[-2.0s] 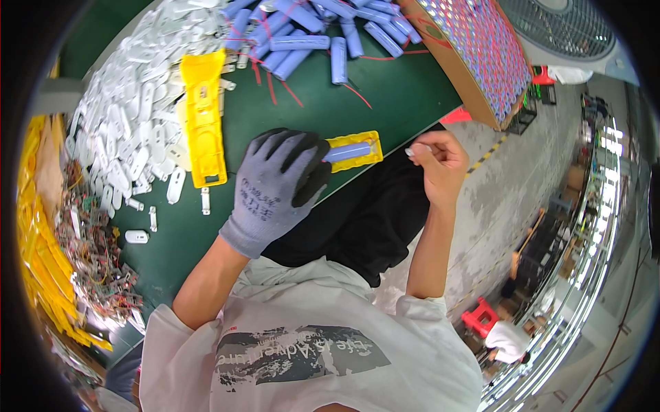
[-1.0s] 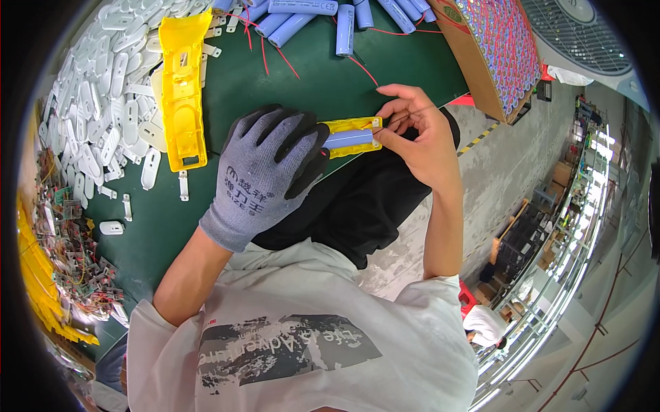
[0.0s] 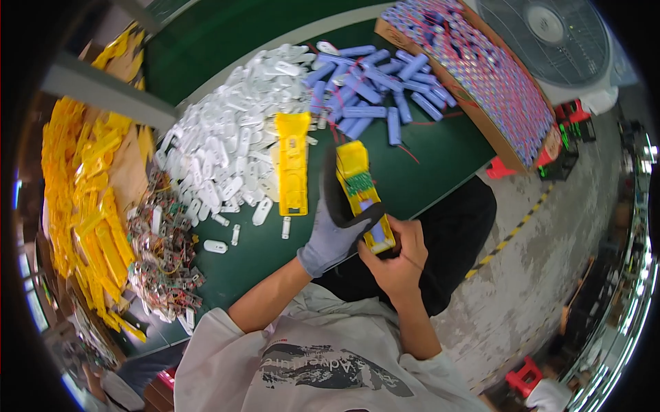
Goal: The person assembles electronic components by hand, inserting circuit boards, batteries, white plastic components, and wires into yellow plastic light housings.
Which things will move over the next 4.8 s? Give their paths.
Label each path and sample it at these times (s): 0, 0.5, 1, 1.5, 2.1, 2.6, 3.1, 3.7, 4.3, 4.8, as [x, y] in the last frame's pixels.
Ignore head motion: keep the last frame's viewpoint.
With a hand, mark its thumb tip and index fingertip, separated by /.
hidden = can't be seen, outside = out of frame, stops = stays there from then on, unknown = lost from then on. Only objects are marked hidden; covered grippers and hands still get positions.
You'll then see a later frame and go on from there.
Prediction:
yellow light housing with battery and board: [363, 198] [383, 238] [352, 241] [349, 213] [362, 212] [359, 214] [371, 202] [365, 193] outside [204, 8]
white oval plastic cover: hidden hidden hidden [494, 194] [392, 218] [375, 201] [386, 203] [382, 195] hidden hidden
left hand: [381, 216]/[342, 152] [397, 235]/[400, 203] [359, 221]/[363, 200] [339, 199]/[341, 186] [354, 203]/[355, 193] [356, 206]/[357, 195] [376, 210]/[373, 189] [372, 211]/[373, 184] outside outside
right hand: [366, 247]/[389, 222] [323, 186]/[316, 180] [243, 208]/[237, 196] [476, 184]/[487, 191] [379, 220]/[374, 219] [370, 210]/[373, 199] [381, 219]/[384, 189] [382, 214]/[382, 188] [360, 230]/[357, 218] [367, 232]/[365, 224]

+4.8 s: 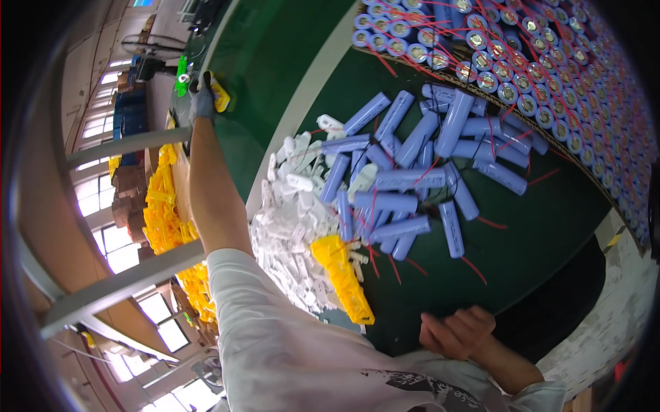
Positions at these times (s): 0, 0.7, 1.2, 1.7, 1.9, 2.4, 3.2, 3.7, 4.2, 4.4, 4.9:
yellow light housing with battery and board: [217, 94] [236, 65] stops
yellow light housing: hidden hidden [212, 285] [244, 329] [267, 328] [302, 339] [315, 336] [337, 333] [295, 354] [338, 339] [314, 356]
green circuit board with wires and white plate: hidden hidden hidden hidden hidden hidden hidden [262, 285] [186, 347] [222, 314] [160, 340]
left hand: [201, 76]/[197, 82] [209, 277]/[201, 271] [219, 285]/[207, 277] [247, 345]/[241, 328] [268, 339]/[263, 321] [306, 340]/[305, 332] [311, 341]/[316, 320] [338, 338]/[345, 323] [295, 358]/[299, 348] [336, 342]/[349, 333] [312, 360]/[320, 346]
right hand: [430, 321]/[427, 316] [423, 360]/[419, 349] unknown

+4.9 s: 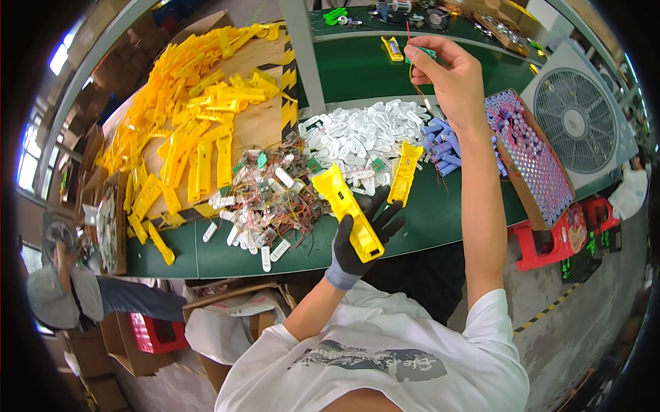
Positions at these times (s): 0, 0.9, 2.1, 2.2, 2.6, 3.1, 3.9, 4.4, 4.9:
yellow light housing: [348, 212] [396, 208] [370, 187] [371, 184] [376, 178] [346, 134] [400, 203] [409, 217] [407, 218]
green circuit board with wires and white plate: [421, 56] [422, 238] [419, 228] [419, 227] [419, 225] [425, 231] [429, 210] [422, 207] [421, 208]
left hand: [346, 214]/[372, 199] [403, 243]/[411, 207] [398, 193]/[385, 165] [396, 192]/[388, 164] [400, 191]/[397, 166] [364, 150]/[358, 132] [397, 217]/[397, 192] [401, 230]/[406, 205] [401, 217]/[406, 205]
right hand: [406, 54]/[404, 46] [427, 214]/[409, 225] [402, 217]/[413, 209] [403, 217]/[413, 209] [403, 219]/[410, 204] [415, 245]/[416, 217] [441, 202]/[429, 218] [433, 203]/[430, 211] [431, 204]/[429, 213]

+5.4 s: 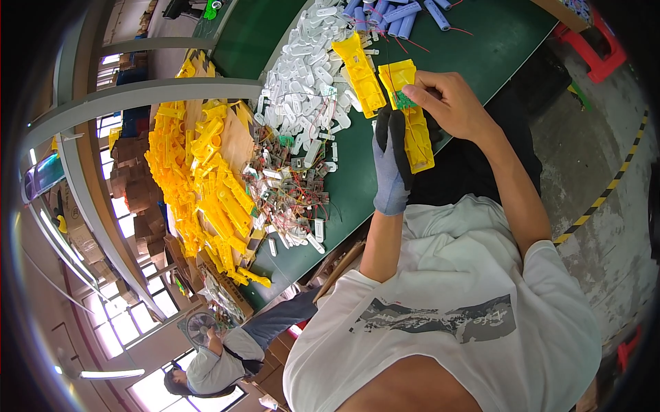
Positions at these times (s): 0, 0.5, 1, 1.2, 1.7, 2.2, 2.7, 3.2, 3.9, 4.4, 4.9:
yellow light housing: [408, 116] [408, 115] [405, 121] [403, 119] [370, 108] [397, 106] [417, 134] [403, 119] [405, 126] [404, 126] [394, 123]
green circuit board with wires and white plate: [405, 99] [402, 94] [392, 101] [389, 100] [352, 99] [380, 100] hidden hidden hidden [394, 140] [373, 127]
blue cylindrical battery with wires: [436, 14] [436, 14] [436, 14] [436, 14] [436, 14] [436, 14] [436, 14] [437, 14] [407, 115] [411, 118] [406, 121]
left hand: [397, 116]/[406, 105] [394, 109]/[409, 109] [395, 114]/[400, 109] [393, 114]/[399, 108] [356, 120]/[369, 93] [400, 145]/[373, 117] [402, 151]/[407, 139] [389, 137]/[386, 132] [399, 133]/[391, 126] [405, 143]/[387, 115] [428, 181]/[404, 152]
right hand: [406, 90]/[425, 100] [413, 88]/[423, 98] [403, 95]/[415, 101] [401, 95]/[412, 102] [406, 128]/[403, 91] [422, 131]/[415, 92] [441, 147]/[423, 116] [445, 19]/[433, 11] [424, 113]/[406, 106] [426, 124]/[405, 119] [426, 136]/[401, 109]

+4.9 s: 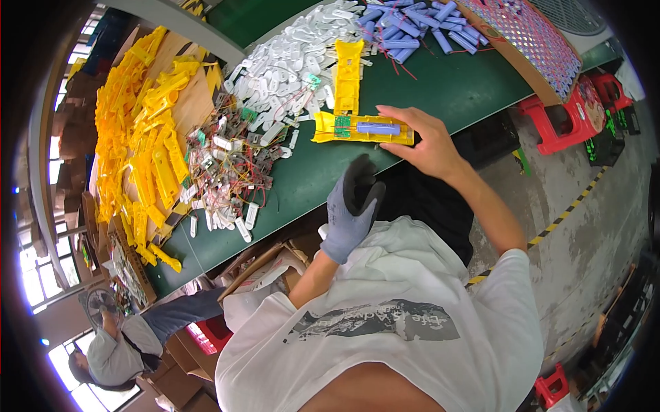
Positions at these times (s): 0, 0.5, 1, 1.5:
yellow light housing: [363, 129] [325, 158] [327, 162] [330, 149]
green circuit board with wires and white plate: [342, 127] [315, 143] [317, 146] [321, 133]
blue cylindrical battery with wires: [378, 129] [325, 176] [325, 173] [332, 165]
left hand: [376, 190]/[363, 157] [332, 162]/[325, 152] [335, 153]/[303, 132] [324, 139]/[316, 126]
right hand: [387, 149]/[376, 118] [367, 203]/[357, 181] [356, 75]/[361, 69] [339, 99]/[342, 93]

